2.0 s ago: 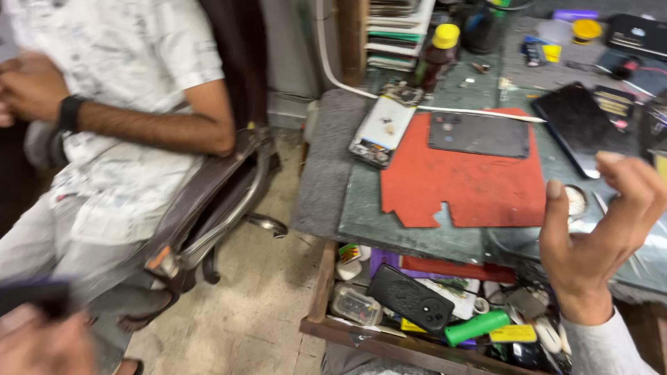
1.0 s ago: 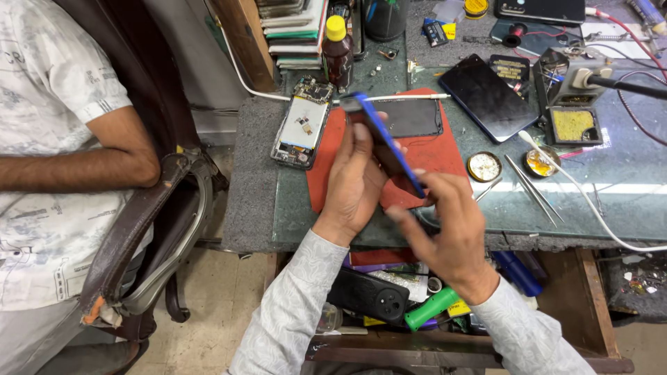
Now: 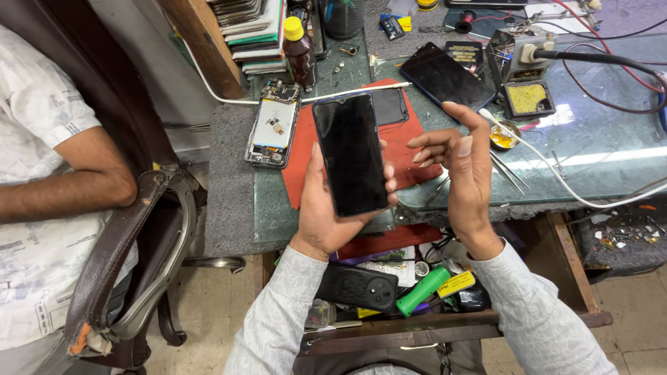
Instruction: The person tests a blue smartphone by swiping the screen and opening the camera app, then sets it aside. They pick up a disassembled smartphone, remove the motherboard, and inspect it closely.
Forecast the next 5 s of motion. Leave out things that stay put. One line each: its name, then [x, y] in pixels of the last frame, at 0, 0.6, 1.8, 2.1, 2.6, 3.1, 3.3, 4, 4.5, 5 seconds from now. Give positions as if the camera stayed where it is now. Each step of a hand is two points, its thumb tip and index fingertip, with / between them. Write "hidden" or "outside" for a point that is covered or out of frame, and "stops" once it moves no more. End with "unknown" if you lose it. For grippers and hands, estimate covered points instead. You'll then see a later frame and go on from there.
blue smartphone: [350, 155] [378, 162] [335, 148] [331, 147] [335, 148] [338, 151] [340, 150] [350, 155] [339, 150] [334, 149]
left hand: [313, 145]/[382, 144] [395, 191]/[351, 138] [291, 144]/[364, 136] [285, 142]/[360, 133] [290, 144]/[364, 135] [293, 147]/[366, 137] [296, 149]/[361, 137] [307, 151]/[371, 143] [296, 148]/[364, 137] [292, 147]/[361, 135]
right hand: [467, 140]/[448, 109] [447, 150]/[425, 124] [376, 250]/[355, 201] [370, 249]/[352, 208] [375, 218]/[355, 188] [376, 215]/[359, 184] [380, 208]/[372, 170] [371, 212]/[366, 171] [385, 211]/[376, 184] [379, 214]/[368, 190]

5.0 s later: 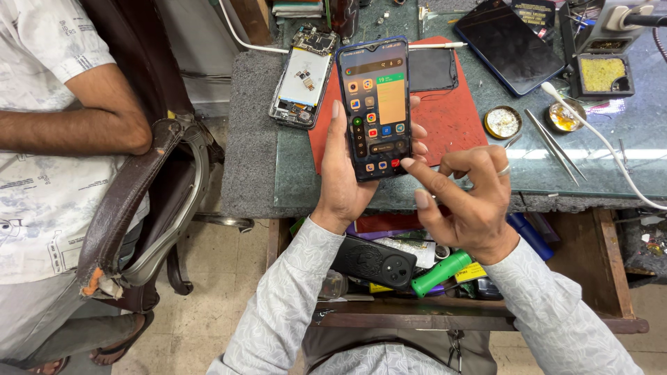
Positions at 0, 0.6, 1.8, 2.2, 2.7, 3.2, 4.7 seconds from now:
blue smartphone: [375, 110] [395, 116] [392, 119] [380, 114] [378, 113] hidden [379, 110]
left hand: [328, 104]/[408, 97] [351, 116]/[414, 110] [344, 112]/[422, 113] [332, 107]/[415, 105] [331, 107]/[414, 104] unknown
right hand: [417, 189]/[409, 162] [408, 189]/[415, 136] [421, 188]/[436, 131] [417, 186]/[433, 149] [416, 185]/[433, 155] [417, 184]/[430, 162] [412, 187]/[419, 164]

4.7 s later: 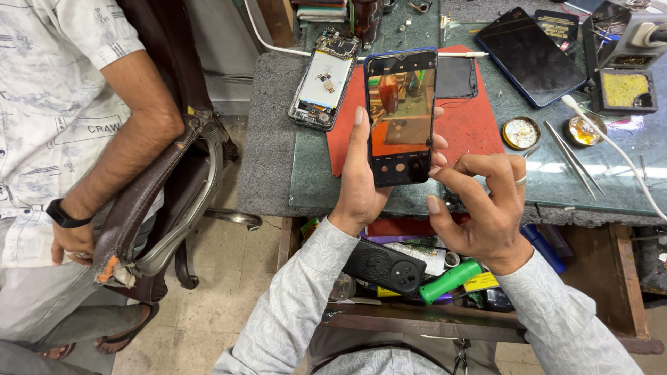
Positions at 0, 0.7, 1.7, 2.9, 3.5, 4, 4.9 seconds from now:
blue smartphone: [400, 119] [397, 118] [396, 118] [396, 119] [394, 119] [394, 120] [161, 45]
left hand: [350, 111]/[432, 110] [349, 111]/[433, 110] [345, 112]/[430, 110] [346, 112]/[430, 110] [346, 111]/[430, 109] [347, 111]/[429, 109] [66, 71]/[224, 21]
right hand: [429, 195]/[437, 174] [430, 198]/[428, 179] [412, 204]/[399, 184] [429, 196]/[420, 178] [431, 198]/[423, 174] [432, 198]/[427, 171] [428, 205]/[428, 188]

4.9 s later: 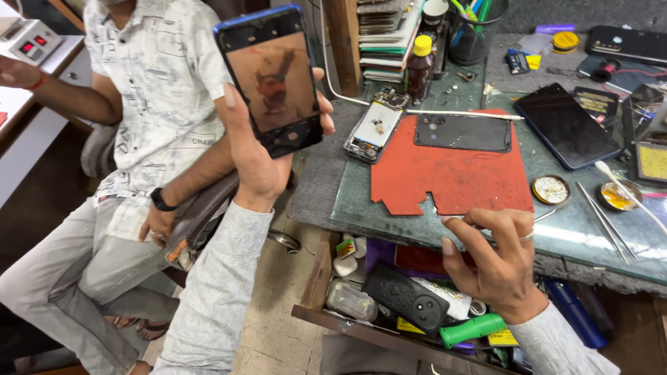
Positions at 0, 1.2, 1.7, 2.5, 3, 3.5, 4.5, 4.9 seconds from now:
blue smartphone: [271, 85] [448, 249] [447, 251] [442, 252] [446, 255] [446, 253] [291, 143] [364, 173]
left hand: [221, 94]/[311, 75] [416, 228]/[464, 257] [414, 230]/[462, 261] [410, 228]/[464, 256] [413, 232]/[463, 264] [411, 230]/[462, 261] [248, 147]/[324, 129] [321, 170]/[393, 157]
right hand: [447, 237]/[448, 220] [480, 210]/[471, 206] [475, 212]/[469, 209] [477, 216]/[463, 206] [477, 221]/[472, 213] [483, 221]/[472, 206] [436, 241]/[446, 198] [396, 275]/[394, 220]

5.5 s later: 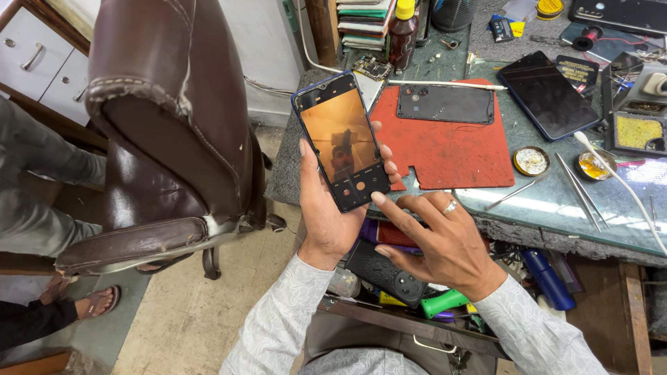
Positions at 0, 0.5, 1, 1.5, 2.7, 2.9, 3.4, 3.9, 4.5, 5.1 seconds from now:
blue smartphone: [342, 143] [345, 143] [339, 155] [38, 215] hidden hidden hidden hidden hidden hidden
left hand: [296, 142]/[372, 125] [302, 145]/[374, 126] [295, 160]/[363, 138] outside/[88, 190] [36, 296]/[51, 261] [41, 296]/[57, 263] [82, 281]/[95, 256] [306, 187]/[306, 173] [419, 136]/[420, 75] [419, 127]/[423, 71]
right hand: [380, 251]/[378, 193] [378, 255]/[371, 204] [383, 255]/[385, 200] [403, 216]/[415, 190] [435, 186]/[445, 186] stops

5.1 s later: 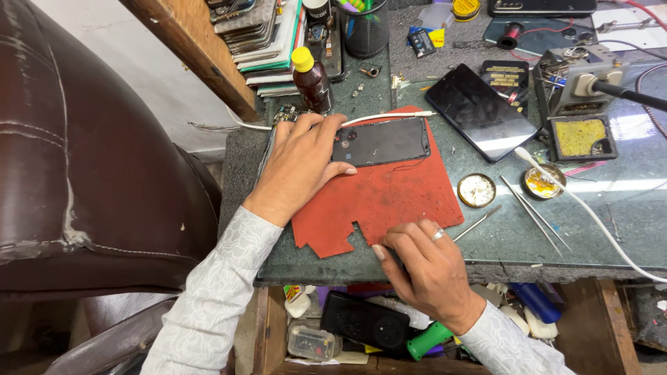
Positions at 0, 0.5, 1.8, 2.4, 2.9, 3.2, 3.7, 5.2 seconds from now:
black phone back cover: [379, 142] [378, 150] [449, 42] [461, 36] [451, 46] stops
disassembled smartphone: [279, 123] [279, 123] [279, 123] [279, 123] [279, 123] [279, 123] [279, 123] [286, 150]
left hand: [354, 175]/[341, 118] [351, 183]/[337, 108] [429, 71]/[403, 19] [448, 66]/[422, 3] [427, 63]/[415, 20] [357, 132]/[356, 116] unknown

